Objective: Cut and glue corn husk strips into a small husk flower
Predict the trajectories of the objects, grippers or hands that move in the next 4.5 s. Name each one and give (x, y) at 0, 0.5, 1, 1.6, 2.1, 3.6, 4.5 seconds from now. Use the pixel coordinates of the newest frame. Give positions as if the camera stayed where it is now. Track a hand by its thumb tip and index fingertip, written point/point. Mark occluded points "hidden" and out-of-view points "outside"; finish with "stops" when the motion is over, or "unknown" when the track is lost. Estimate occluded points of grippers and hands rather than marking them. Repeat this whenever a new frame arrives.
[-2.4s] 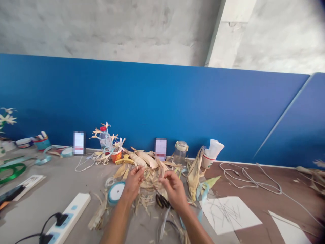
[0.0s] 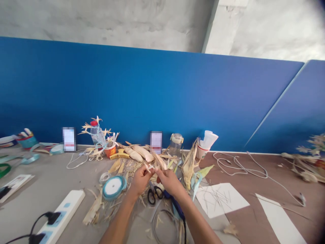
thin corn husk strip: (154, 170) (157, 170) (157, 169) (156, 169) (157, 171) (157, 166) (161, 164)
right hand: (156, 167)/(157, 184) (158, 168)/(157, 182) (158, 168)/(157, 181) (158, 168)/(156, 182) (158, 168)/(161, 185) (159, 168)/(156, 167) (162, 164)/(163, 169)

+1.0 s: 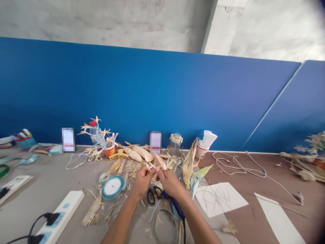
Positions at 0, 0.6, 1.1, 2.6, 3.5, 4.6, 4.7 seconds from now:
small corn husk flower: (150, 167) (148, 166) (150, 168) (147, 166) (148, 165) (153, 171) (155, 171)
right hand: (158, 168)/(156, 181) (157, 168)/(155, 182) (157, 168)/(160, 185) (158, 168)/(156, 167) (162, 164)/(162, 169) (160, 165)/(160, 170) (160, 166)/(159, 171)

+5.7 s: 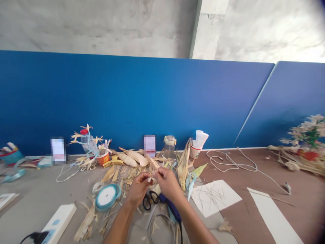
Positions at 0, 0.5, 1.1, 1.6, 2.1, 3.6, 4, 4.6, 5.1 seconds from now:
small corn husk flower: (150, 179) (150, 181) (147, 177) (143, 171) (142, 171) (141, 171) stops
blue hot glue gun: (168, 203) (168, 203) (168, 203) (167, 194) (168, 195) (161, 171) stops
left hand: (152, 180)/(151, 177) (153, 180)/(151, 179) (149, 176)/(147, 175) (145, 173)/(144, 174) (145, 173)/(144, 174) (142, 172)/(141, 172) stops
right hand: (155, 173)/(154, 180) (157, 168)/(158, 175) (159, 174)/(159, 178) (169, 206)/(169, 194) (179, 207)/(174, 195) (160, 178)/(161, 180) (158, 178)/(157, 177) (156, 178)/(153, 174) (157, 180)/(154, 178)

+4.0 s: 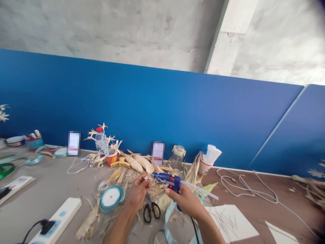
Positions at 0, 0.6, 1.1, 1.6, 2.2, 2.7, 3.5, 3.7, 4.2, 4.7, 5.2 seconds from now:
small corn husk flower: (147, 178) (147, 178) (145, 177) (145, 175) (146, 175) (148, 174) (148, 176) (148, 176) (147, 175) (149, 176) (154, 180)
blue hot glue gun: (171, 182) (170, 182) (170, 183) (168, 183) (168, 183) (168, 183) (169, 182) (170, 180) (170, 189) (168, 209) (171, 212)
left hand: (149, 178)/(148, 178) (149, 178)/(148, 179) (147, 178)/(146, 177) (146, 177)/(144, 176) (147, 177)/(145, 176) (148, 177)/(145, 175) (148, 176)/(147, 175) (148, 176)/(147, 175) (148, 176)/(146, 175) (150, 178)/(149, 177) (155, 182)/(153, 181)
right hand: (166, 188)/(164, 187) (164, 188)/(160, 182) (164, 190)/(161, 188) (164, 191)/(163, 191) (164, 189)/(162, 187) (164, 189)/(161, 187) (163, 188)/(160, 182) (165, 185)/(163, 183) (172, 197)/(174, 192) (175, 223)/(174, 212) (162, 173)/(160, 178)

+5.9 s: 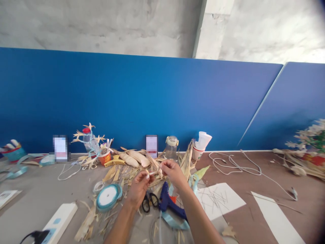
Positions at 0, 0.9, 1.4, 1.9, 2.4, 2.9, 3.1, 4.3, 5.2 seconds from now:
small corn husk flower: (149, 174) (153, 179) (152, 179) (151, 178) (150, 177) (150, 177) (150, 176) (149, 177) (147, 175)
right hand: (160, 165)/(161, 169) (156, 169)/(157, 172) (156, 169)/(157, 173) (155, 170)/(156, 173) (155, 170)/(155, 173) (154, 169)/(155, 171) (154, 169)/(156, 176) (153, 171)/(156, 176) (153, 170)/(152, 173)

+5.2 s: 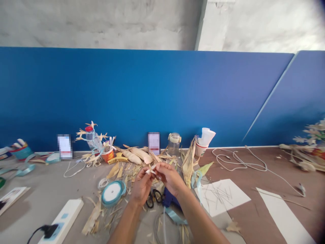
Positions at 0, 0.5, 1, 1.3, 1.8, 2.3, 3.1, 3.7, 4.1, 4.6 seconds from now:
right hand: (156, 167)/(155, 170) (150, 171)/(152, 170) (152, 170)/(153, 169) (152, 170)/(151, 169) (152, 171)/(152, 174) (155, 168)/(155, 172) (156, 170)/(157, 170) (154, 166)/(156, 171) (154, 167)/(158, 172) unknown

